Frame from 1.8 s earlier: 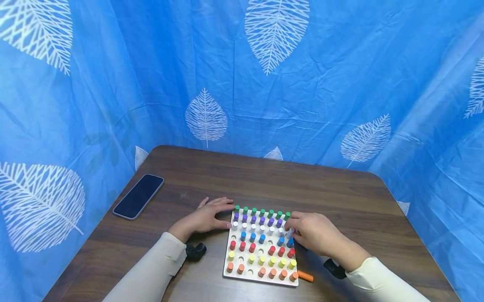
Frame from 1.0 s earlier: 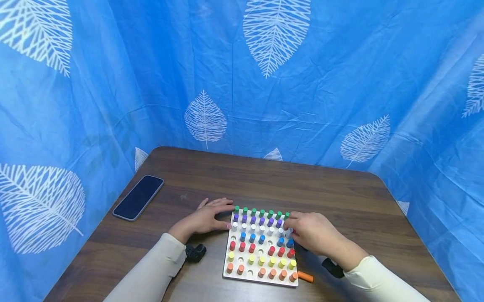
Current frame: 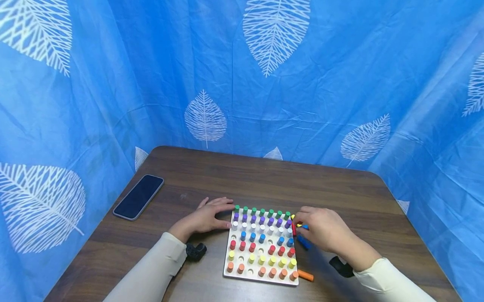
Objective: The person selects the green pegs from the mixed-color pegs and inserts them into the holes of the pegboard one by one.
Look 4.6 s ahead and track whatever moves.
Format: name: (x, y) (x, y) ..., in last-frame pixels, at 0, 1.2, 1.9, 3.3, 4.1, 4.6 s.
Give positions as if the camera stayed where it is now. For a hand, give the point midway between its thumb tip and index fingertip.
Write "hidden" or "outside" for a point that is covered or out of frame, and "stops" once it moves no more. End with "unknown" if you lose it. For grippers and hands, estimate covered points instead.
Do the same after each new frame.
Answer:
blue peg: (304, 242) (302, 247) (304, 242) (276, 224) (272, 237) (270, 239)
right hand: (298, 232) (306, 251) (307, 244) (277, 226) (271, 239) (268, 243)

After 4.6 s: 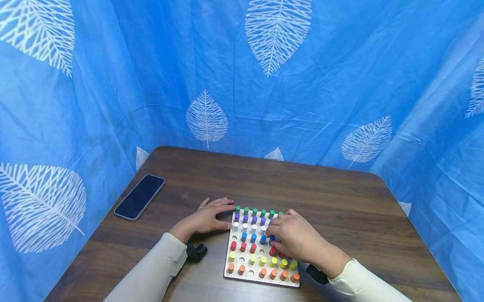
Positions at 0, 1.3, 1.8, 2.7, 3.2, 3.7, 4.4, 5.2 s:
blue peg: hidden (305, 229) (307, 224) (242, 222) (235, 226) hidden hidden (238, 233)
right hand: (270, 243) (307, 232) (308, 226) (239, 225) (231, 228) (231, 235) (228, 236) (274, 215)

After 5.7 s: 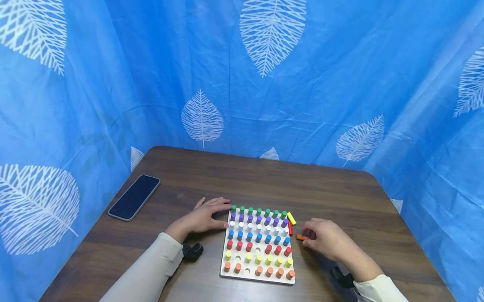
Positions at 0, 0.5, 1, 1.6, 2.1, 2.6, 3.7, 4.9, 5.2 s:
orange peg: (302, 238) (300, 240) (304, 232) (305, 226) (295, 222) (278, 228) (254, 253) hidden hidden
right hand: (304, 242) (300, 244) (303, 236) (304, 227) (293, 225) (275, 231) (251, 256) (248, 267) (247, 270)

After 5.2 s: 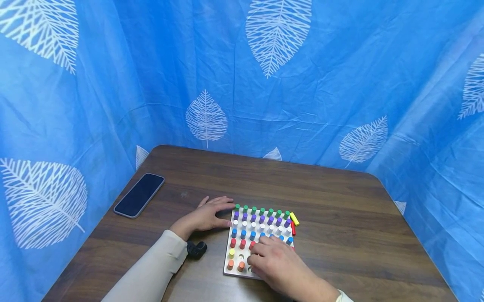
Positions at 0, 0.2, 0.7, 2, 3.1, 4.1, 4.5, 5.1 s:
yellow peg: (294, 219) (294, 219) (294, 219) (294, 219) (304, 219) (304, 215) (299, 210) (274, 218)
right hand: (251, 269) (250, 270) (249, 271) (301, 215) (302, 221) (306, 212) (302, 207) (273, 217)

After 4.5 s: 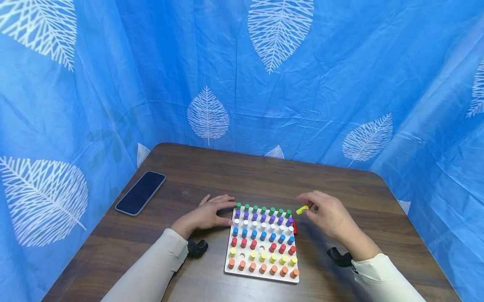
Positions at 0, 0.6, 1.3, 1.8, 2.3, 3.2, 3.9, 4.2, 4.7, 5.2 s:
yellow peg: (302, 210) (276, 218) (245, 241) (248, 246) (247, 249) hidden hidden hidden (243, 254) (243, 254)
right hand: (304, 207) (275, 216) (243, 239) (244, 248) (243, 250) (244, 251) (243, 254) stops

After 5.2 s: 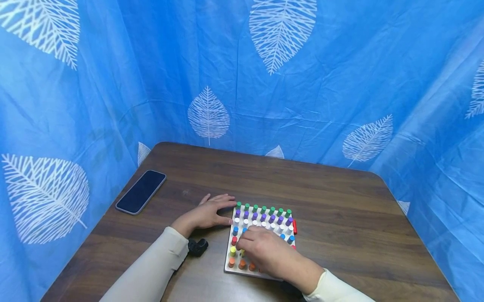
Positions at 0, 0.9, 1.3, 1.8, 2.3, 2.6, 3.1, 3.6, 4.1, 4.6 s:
right hand: (241, 255) (259, 239) (280, 218) (299, 206) (299, 216) (298, 219) (296, 224) (297, 231) stops

